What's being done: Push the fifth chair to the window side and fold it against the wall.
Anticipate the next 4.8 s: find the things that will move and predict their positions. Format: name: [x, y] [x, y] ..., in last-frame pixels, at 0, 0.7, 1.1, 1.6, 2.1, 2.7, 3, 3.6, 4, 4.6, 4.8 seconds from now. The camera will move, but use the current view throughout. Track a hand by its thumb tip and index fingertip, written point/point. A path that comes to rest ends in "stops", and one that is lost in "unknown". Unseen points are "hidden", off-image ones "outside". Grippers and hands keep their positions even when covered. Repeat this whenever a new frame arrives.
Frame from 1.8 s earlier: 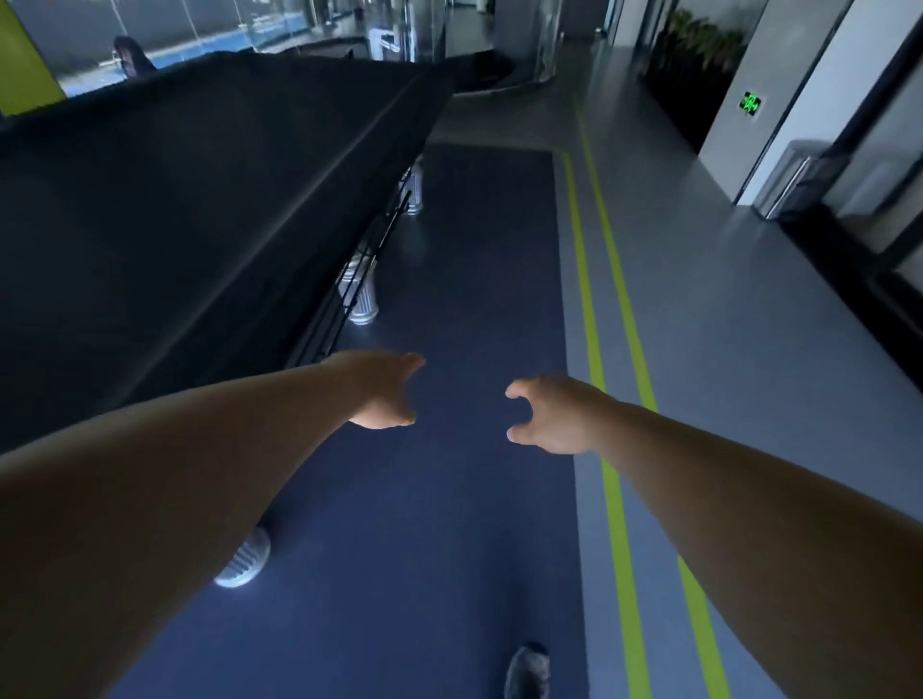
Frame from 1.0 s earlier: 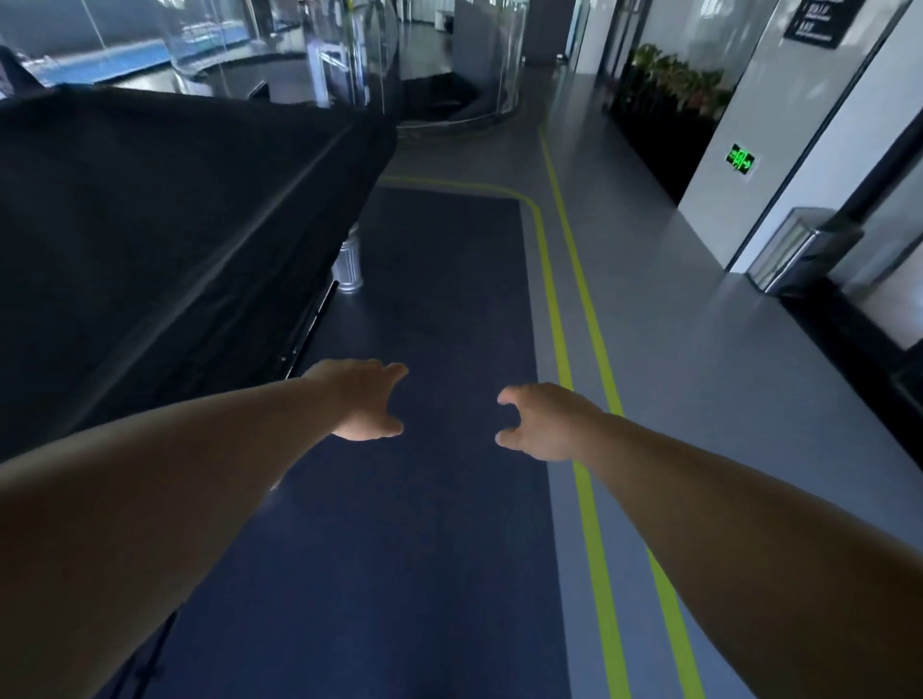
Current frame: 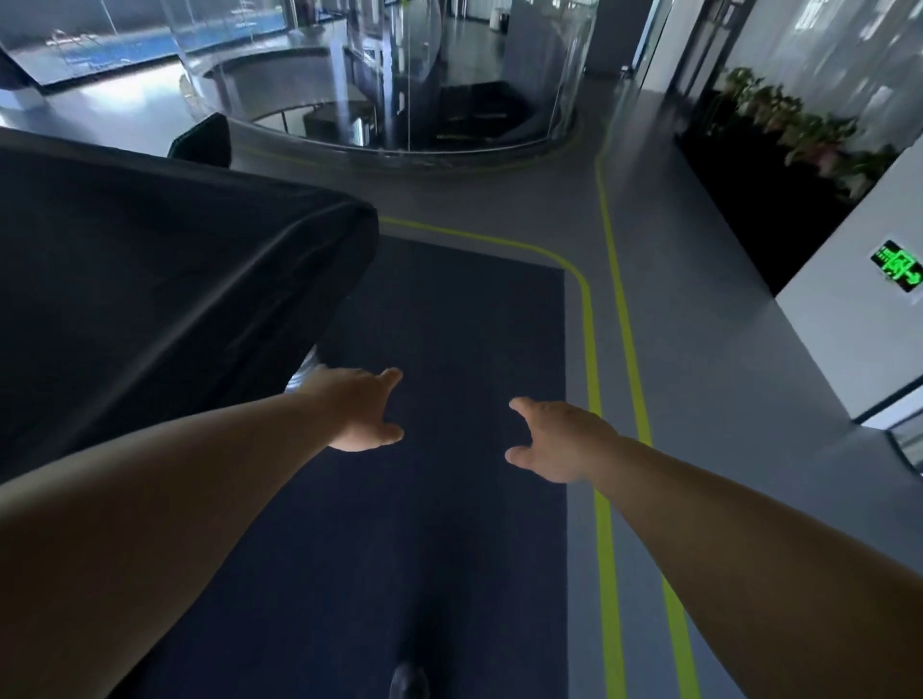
black chair with chrome frame: [203, 143] [203, 143] [203, 143] [203, 143] [203, 143] [195, 153] [179, 150] [144, 141] [106, 135] [37, 122] [22, 119]
left hand: [404, 428]/[400, 365] [415, 209]/[404, 196] [376, 174]/[362, 164] [315, 144]/[296, 136] [255, 131]/[231, 126] [197, 142]/[185, 149] [178, 139]/[167, 145] [136, 129]/[121, 134] [95, 123]/[80, 125] [36, 111]/[22, 117] [21, 109]/[7, 117]
right hand: [506, 448]/[511, 394] [481, 211]/[475, 201] [426, 166]/[417, 161] [353, 133]/[340, 130] [281, 117]/[265, 115] [213, 134]/[207, 132] [195, 131]/[198, 130] [154, 122]/[156, 124] [113, 116]/[115, 117] [44, 91]/[50, 107] [24, 84]/[33, 104]

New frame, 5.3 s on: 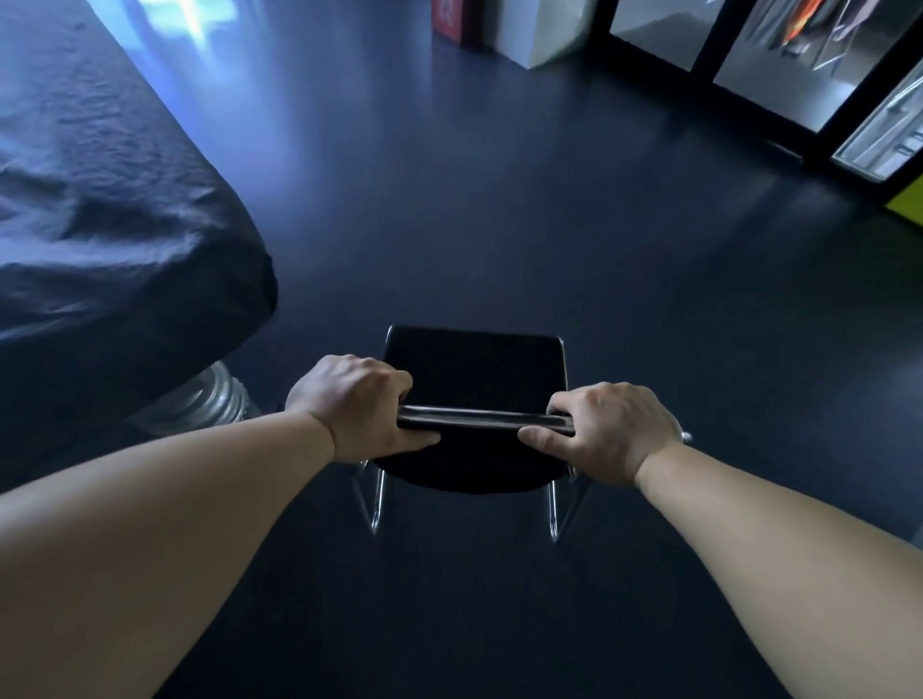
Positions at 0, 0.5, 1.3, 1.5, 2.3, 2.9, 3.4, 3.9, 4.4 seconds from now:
black chair with chrome frame: [470, 427] [500, 336] [525, 242] [517, 225] [421, 153] [373, 117] [339, 75] [308, 50] [262, 22]
left hand: [440, 431]/[388, 405] [509, 319]/[454, 312] [567, 187]/[518, 215] [558, 167]/[513, 194] [420, 79]/[381, 102] [364, 33]/[332, 52] outside/[289, 8] outside outside
right hand: [525, 428]/[561, 428] [579, 296]/[595, 303] [597, 173]/[602, 180] [585, 151]/[589, 155] [454, 73]/[471, 78] [399, 29]/[416, 36] outside outside outside

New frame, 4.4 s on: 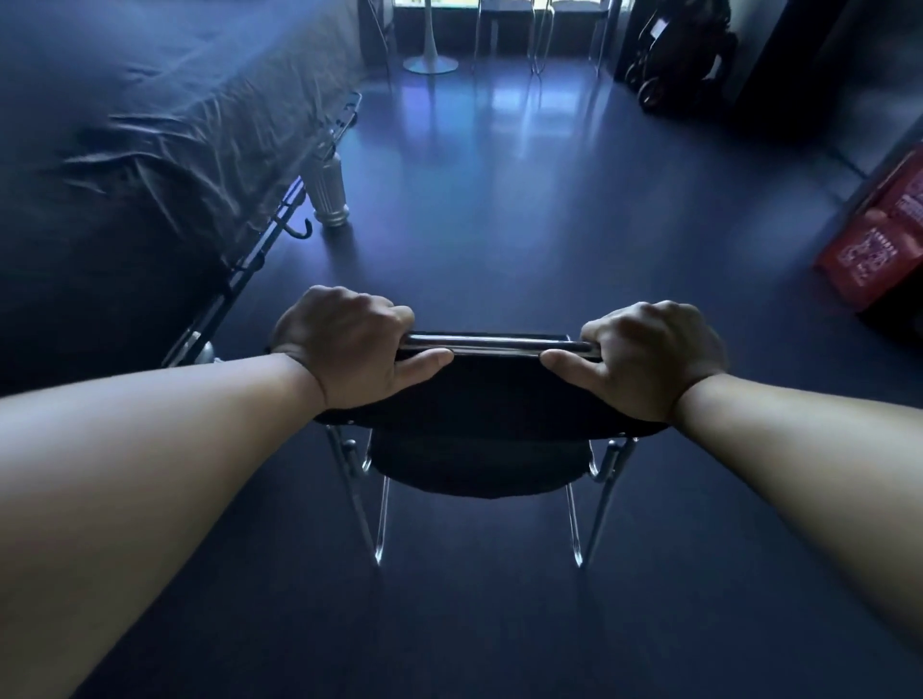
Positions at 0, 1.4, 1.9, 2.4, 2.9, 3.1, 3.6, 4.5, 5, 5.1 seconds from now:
black chair with chrome frame: [482, 425] [504, 154] [500, 112] [491, 78] [499, 53] [504, 43] [507, 32] [485, 5] outside outside
left hand: [448, 354]/[385, 342] [488, 113]/[452, 118] [481, 79]/[449, 87] [475, 56]/[448, 61] [481, 36]/[458, 36] [486, 31]/[465, 30] [480, 19]/[460, 22] outside outside outside
right hand: [555, 362]/[601, 356] [541, 111]/[569, 131] [528, 77]/[555, 96] [515, 49]/[540, 67] [519, 27]/[541, 44] [522, 20]/[542, 35] [515, 8]/[531, 24] outside outside outside

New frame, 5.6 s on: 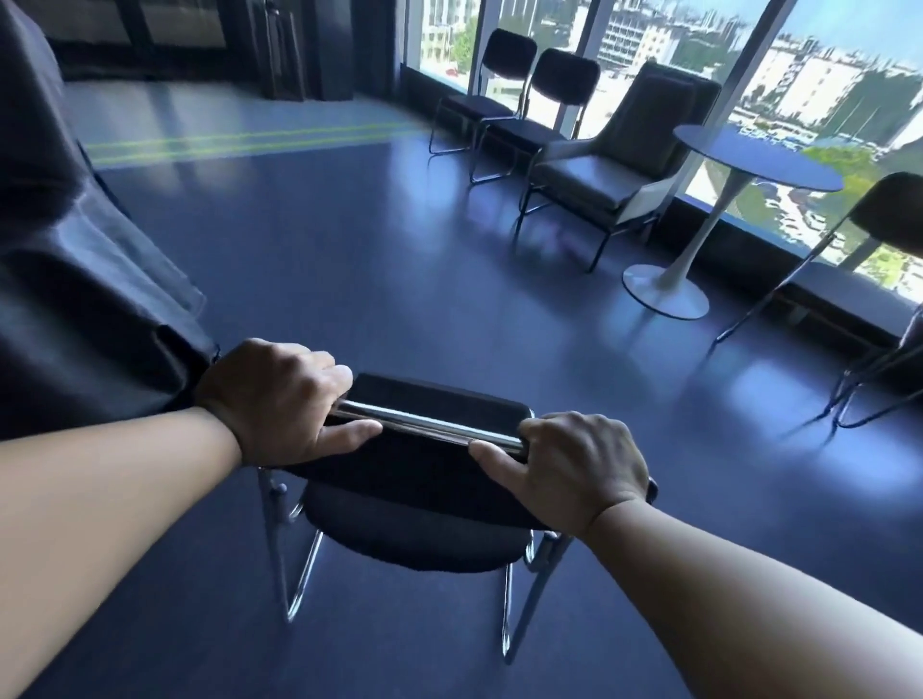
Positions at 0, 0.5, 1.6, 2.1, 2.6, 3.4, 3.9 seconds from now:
black chair with chrome frame: [424, 490] [421, 327] [446, 188] [415, 156] [408, 136] [407, 102] [394, 87]
left hand: [377, 419]/[316, 404] [401, 281]/[357, 272] [417, 153]/[387, 154] [402, 121]/[377, 118] [395, 104]/[373, 103] [394, 77]/[376, 78] [381, 60]/[364, 62]
right hand: [476, 453]/[540, 460] [475, 291]/[511, 314] [467, 151]/[485, 167] [442, 124]/[459, 139] [432, 106]/[449, 122] [425, 78]/[439, 92] [410, 63]/[425, 77]

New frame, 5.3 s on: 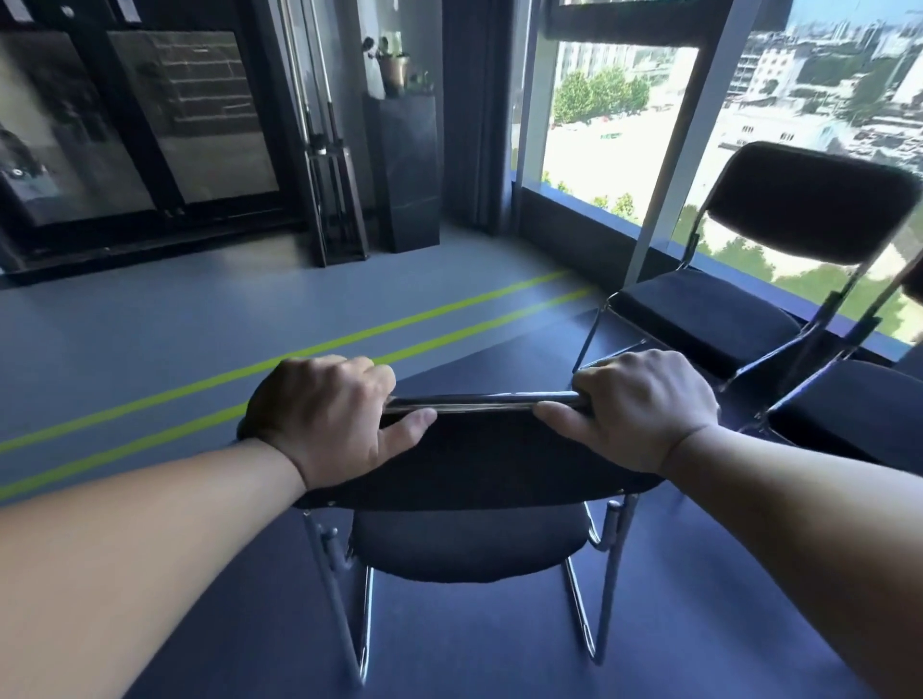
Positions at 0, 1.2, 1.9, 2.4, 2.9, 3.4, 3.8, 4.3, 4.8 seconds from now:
black chair with chrome frame: [473, 503] [414, 263] [441, 202] [442, 178] [438, 170] [464, 160] [491, 154] [508, 148] [518, 138]
left hand: [426, 410]/[366, 413] [397, 211]/[370, 223] [427, 173]/[404, 178] [424, 148]/[410, 153] [441, 154]/[429, 154] [464, 141]/[454, 140] [494, 140]/[482, 141] [503, 133]/[494, 130] [515, 126]/[507, 124]
right hand: [545, 417]/[595, 406] [447, 223]/[491, 243] [461, 174]/[494, 196] [443, 154]/[465, 172] [462, 147]/[489, 168] [481, 137]/[503, 155] [520, 137]/[542, 152] [522, 130]/[539, 146] [529, 124]/[539, 137]

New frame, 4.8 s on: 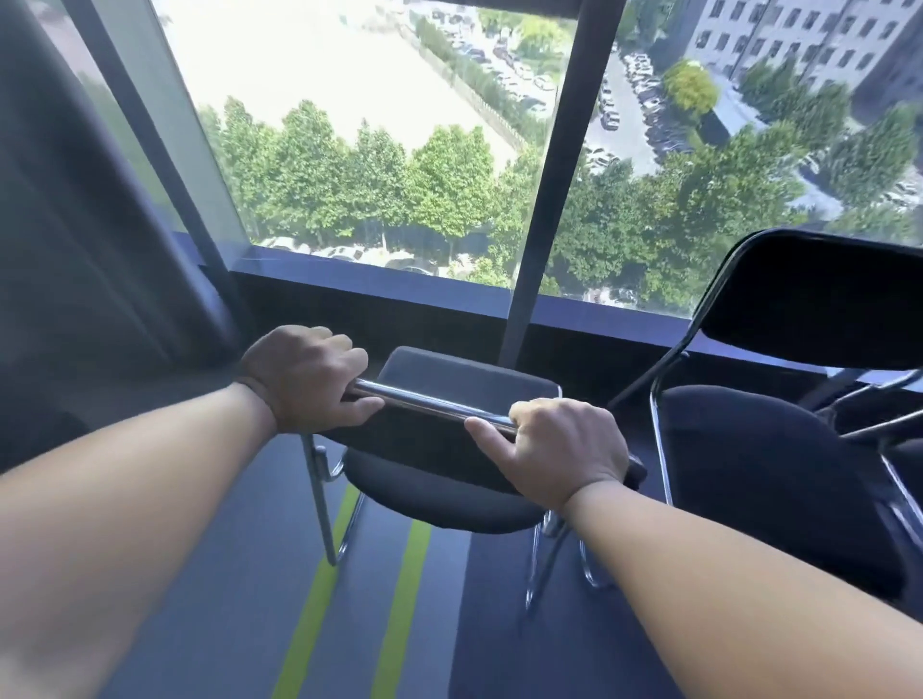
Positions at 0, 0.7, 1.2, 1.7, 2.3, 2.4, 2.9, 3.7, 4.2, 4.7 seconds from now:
black chair with chrome frame: [450, 455] [478, 411] [521, 368] [526, 350] [546, 330] [550, 335] [541, 326] [538, 317] [529, 306] [531, 305]
left hand: [377, 391]/[331, 378] [473, 394]/[413, 419] [538, 374]/[490, 415] [536, 366]/[532, 396] [620, 317]/[590, 368] [592, 314]/[564, 351] [623, 255]/[605, 258] [557, 201]/[535, 217] [542, 230]/[518, 216] [516, 221]/[495, 198]
right hand: [475, 417]/[531, 440] [557, 398]/[587, 394] [601, 338]/[619, 334] [611, 295]/[609, 329] [598, 225]/[588, 258] [612, 240]/[592, 258] [582, 328]/[584, 292] [603, 274]/[593, 261] [605, 285]/[634, 263] [599, 251]/[622, 226]

